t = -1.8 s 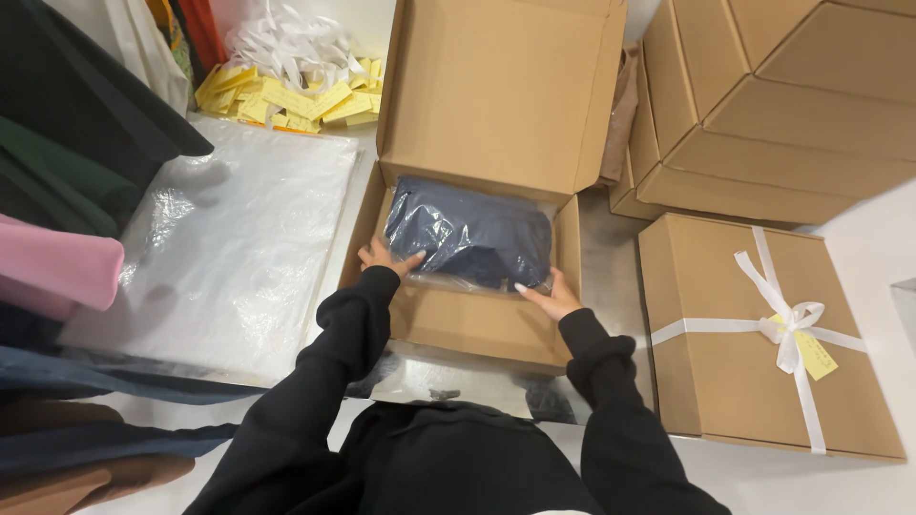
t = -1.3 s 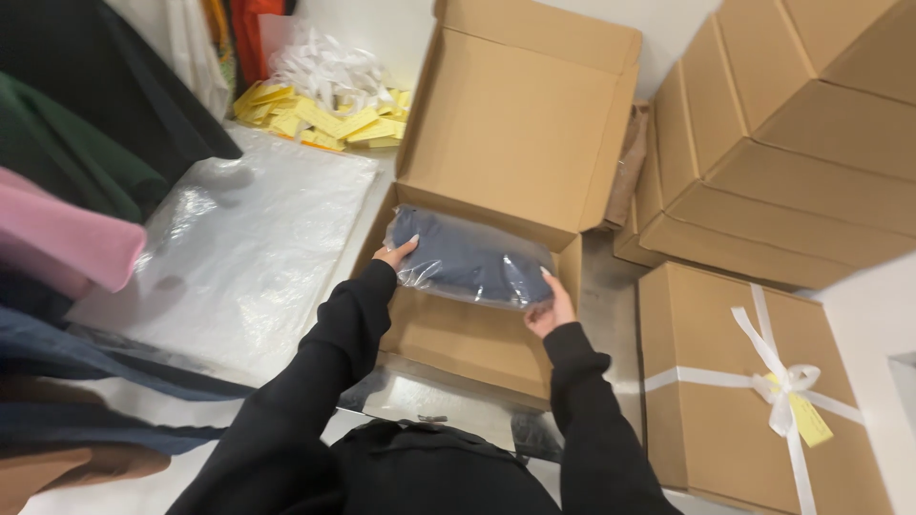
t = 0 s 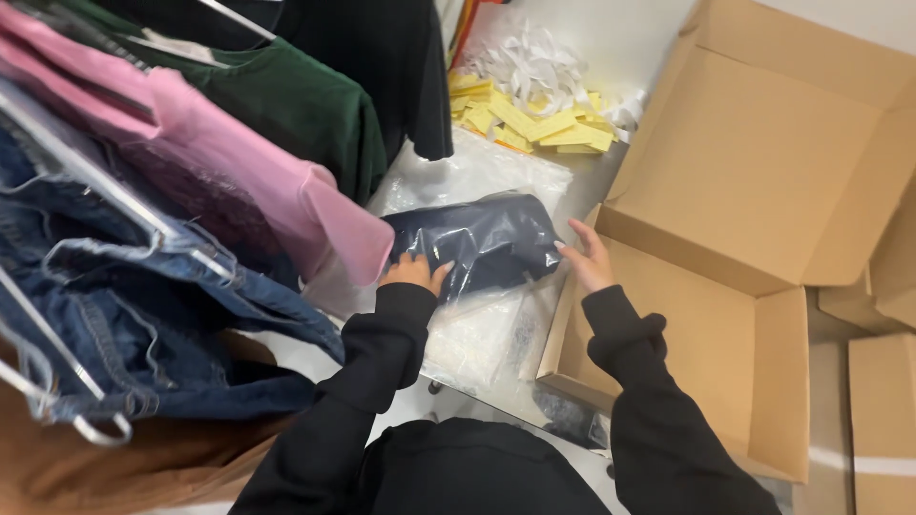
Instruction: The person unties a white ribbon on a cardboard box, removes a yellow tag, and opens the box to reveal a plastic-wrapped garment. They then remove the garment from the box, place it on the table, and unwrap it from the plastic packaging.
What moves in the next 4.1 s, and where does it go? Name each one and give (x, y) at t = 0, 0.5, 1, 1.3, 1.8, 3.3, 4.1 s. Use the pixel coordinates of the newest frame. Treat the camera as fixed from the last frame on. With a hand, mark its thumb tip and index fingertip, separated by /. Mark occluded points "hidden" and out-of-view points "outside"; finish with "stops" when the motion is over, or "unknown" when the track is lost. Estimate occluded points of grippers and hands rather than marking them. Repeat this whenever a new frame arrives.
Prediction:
plain cardboard box with hinged lid: (716, 257) (687, 262) (666, 264) (699, 271) (711, 269) (689, 349) (668, 350)
left hand: (449, 264)/(423, 274) (596, 227)/(570, 230) (611, 185)/(593, 196) (620, 211)/(601, 220) (602, 232)/(591, 234) (588, 386)/(594, 348) (542, 412)/(560, 373)
right hand: (558, 246)/(570, 218) (755, 319)/(760, 303) outside (878, 364)/(890, 344) (897, 336)/outside outside/(870, 498) outside/(798, 494)

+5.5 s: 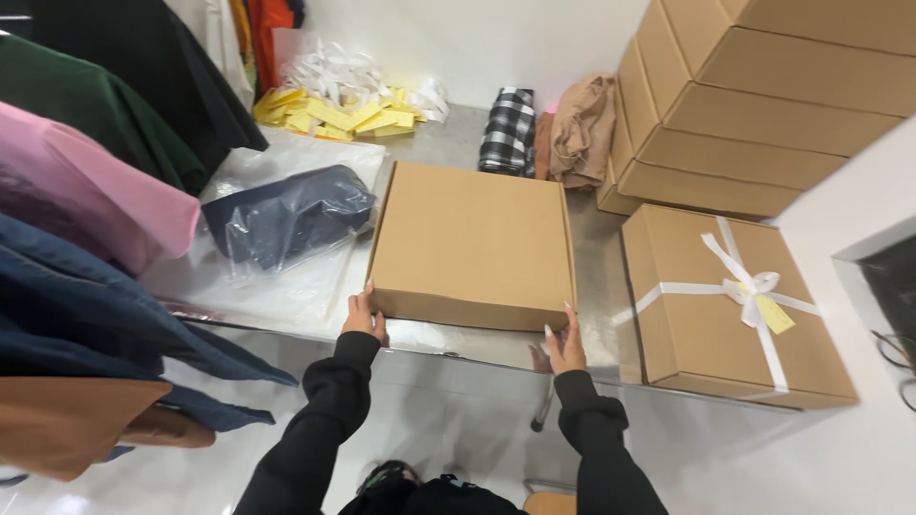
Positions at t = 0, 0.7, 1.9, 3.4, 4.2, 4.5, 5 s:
plain cardboard box with hinged lid: (474, 243) (463, 230) outside outside hidden hidden hidden
left hand: (379, 314)/(372, 285) (375, 248)/(377, 276) outside outside (433, 180)/(436, 179) (388, 217)/(392, 221) (313, 213)/(325, 255)
right hand: (544, 325)/(567, 299) (592, 278)/(574, 293) outside outside (567, 212)/(575, 203) (476, 239)/(481, 233) (407, 232)/(407, 227)

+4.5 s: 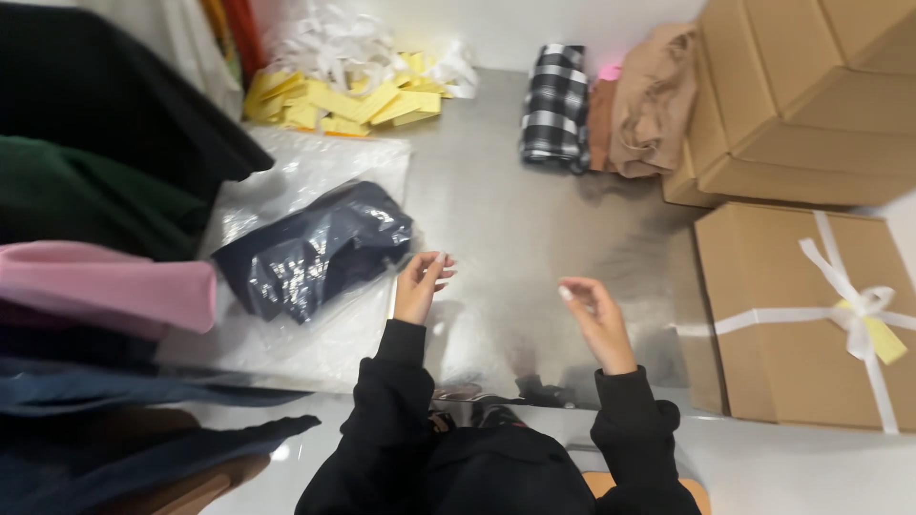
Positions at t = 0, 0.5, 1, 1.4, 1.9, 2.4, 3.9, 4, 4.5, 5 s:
folded navy garment: (315, 252) (315, 252) (315, 245) (380, 220) (516, 273) (563, 262) (586, 256) stops
clear plastic garment bag: (318, 257) (318, 257) (319, 250) (384, 227) (513, 278) (553, 261) (533, 279) (533, 281) (545, 281) (507, 287)
left hand: (444, 256)/(447, 257) (353, 263)/(365, 293) (324, 262)/(330, 271) (364, 243)/(366, 238) (488, 259)/(485, 251) (530, 279)/(505, 274) (450, 299)/(453, 288) (458, 305)/(459, 297) (460, 277)/(451, 285) (440, 298)/(425, 263)
right hand: (563, 292)/(565, 279) (472, 281)/(468, 268) (490, 281)/(488, 272) (536, 240)/(512, 243) (564, 277)/(566, 296) (588, 292)/(553, 303) (449, 287)/(450, 269) (458, 286)/(452, 275) (480, 302)/(475, 298) (455, 216)/(448, 175)

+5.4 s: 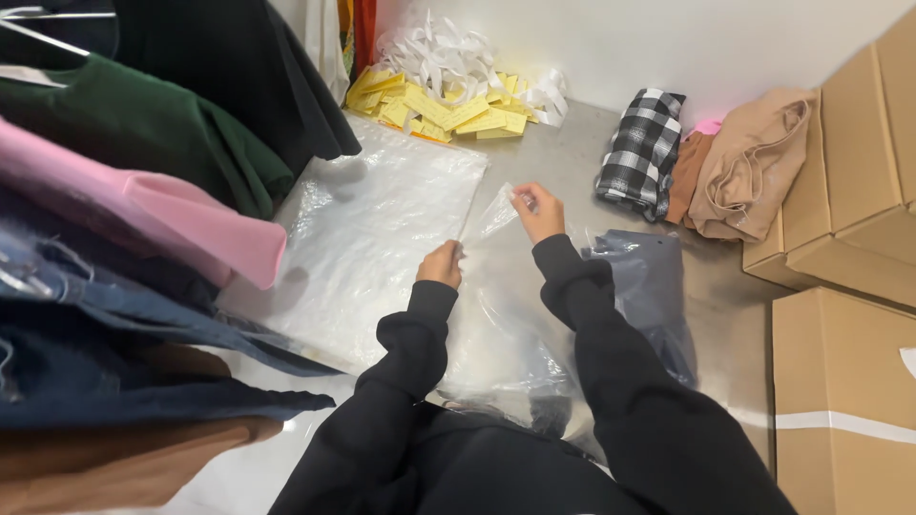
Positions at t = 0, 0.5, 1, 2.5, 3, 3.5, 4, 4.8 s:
clear plastic garment bag: (532, 303) (547, 294) (550, 292) (558, 280) (574, 290) (575, 295) (574, 293) (549, 294)
left hand: (454, 258)/(460, 247) (510, 193)/(509, 204) (498, 225)/(488, 229) (510, 240)/(502, 247) (524, 265)/(524, 266) (497, 244)/(496, 260) (500, 242)/(500, 263) (479, 242)/(473, 239)
right hand: (511, 196)/(513, 194) (518, 195)/(514, 203) (563, 187)/(561, 193) (613, 207)/(647, 207) (518, 252)/(523, 250) (505, 265)/(510, 266) (505, 267)/(505, 268) (641, 255)/(646, 253)

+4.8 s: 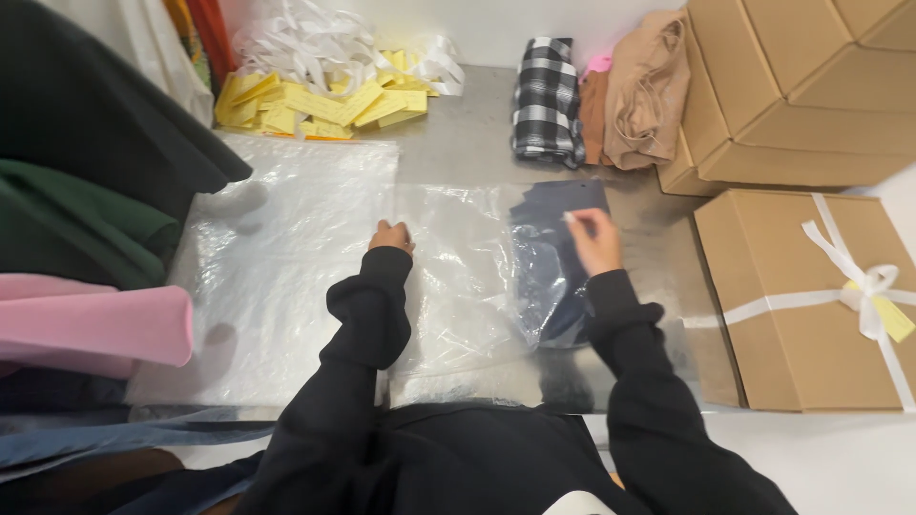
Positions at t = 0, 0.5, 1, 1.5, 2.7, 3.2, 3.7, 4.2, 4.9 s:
folded navy garment: (555, 265) (555, 265) (555, 265) (555, 265) (566, 266) (525, 277) (530, 283) (532, 279) (537, 292)
clear plastic garment bag: (494, 275) (505, 273) (507, 277) (512, 278) (522, 267) (531, 266) (527, 276) (528, 276) (542, 286)
left hand: (411, 243)/(403, 242) (403, 253)/(374, 241) (410, 251)/(413, 248) (406, 259)/(397, 259) (427, 262)/(399, 248) (435, 263)/(406, 251) (424, 254)/(414, 252) (475, 256)/(468, 254) (514, 269)/(506, 293)
right hand: (568, 216)/(572, 212) (620, 232)/(623, 248) (620, 250)/(621, 253) (628, 250)/(629, 254) (642, 235)/(638, 236) (647, 222)/(634, 231) (603, 258)/(614, 259) (606, 252)/(603, 259) (624, 241)/(625, 246)

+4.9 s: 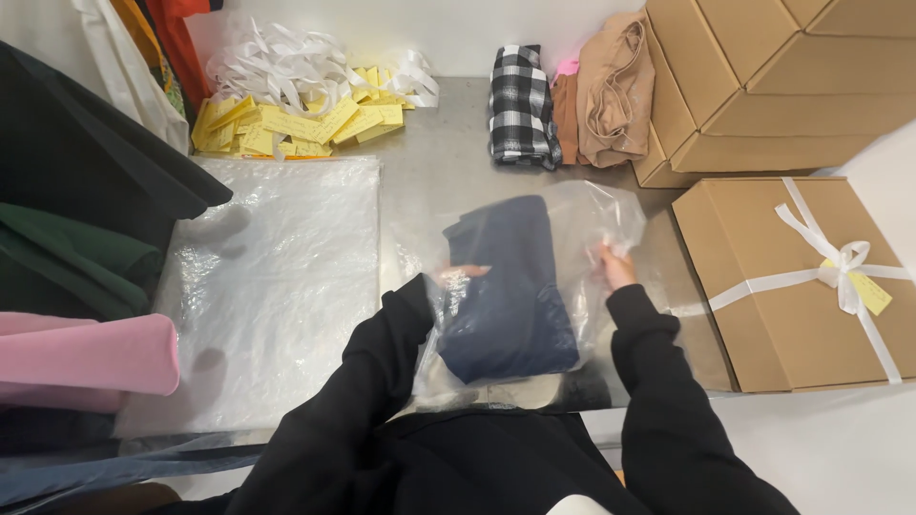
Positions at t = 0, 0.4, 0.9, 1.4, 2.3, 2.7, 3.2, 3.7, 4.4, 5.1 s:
folded navy garment: (505, 290) (453, 263) (359, 284) (382, 255) (467, 162) (515, 72) (507, 88) stops
clear plastic garment bag: (522, 286) (533, 261) (537, 261) (537, 259) (537, 259) (537, 259) (537, 259) (537, 259) (500, 249) (504, 242)
left hand: (490, 271)/(485, 296) (433, 243)/(419, 230) (332, 252)/(324, 233) (349, 217)/(337, 200) (446, 158)/(437, 154) (484, 71)/(478, 71) (504, 126)/(471, 107) (446, 190)/(427, 177) (400, 214)/(396, 206) (412, 220)/(390, 200)
right hand: (595, 236)/(597, 240) (618, 246)/(613, 255) (624, 228)/(624, 221) (532, 223)/(544, 207) (501, 153)/(500, 158) (542, 90)/(534, 96) (523, 118)/(555, 128) (509, 183)/(510, 179) (527, 243)/(529, 220) (566, 277)/(572, 257)

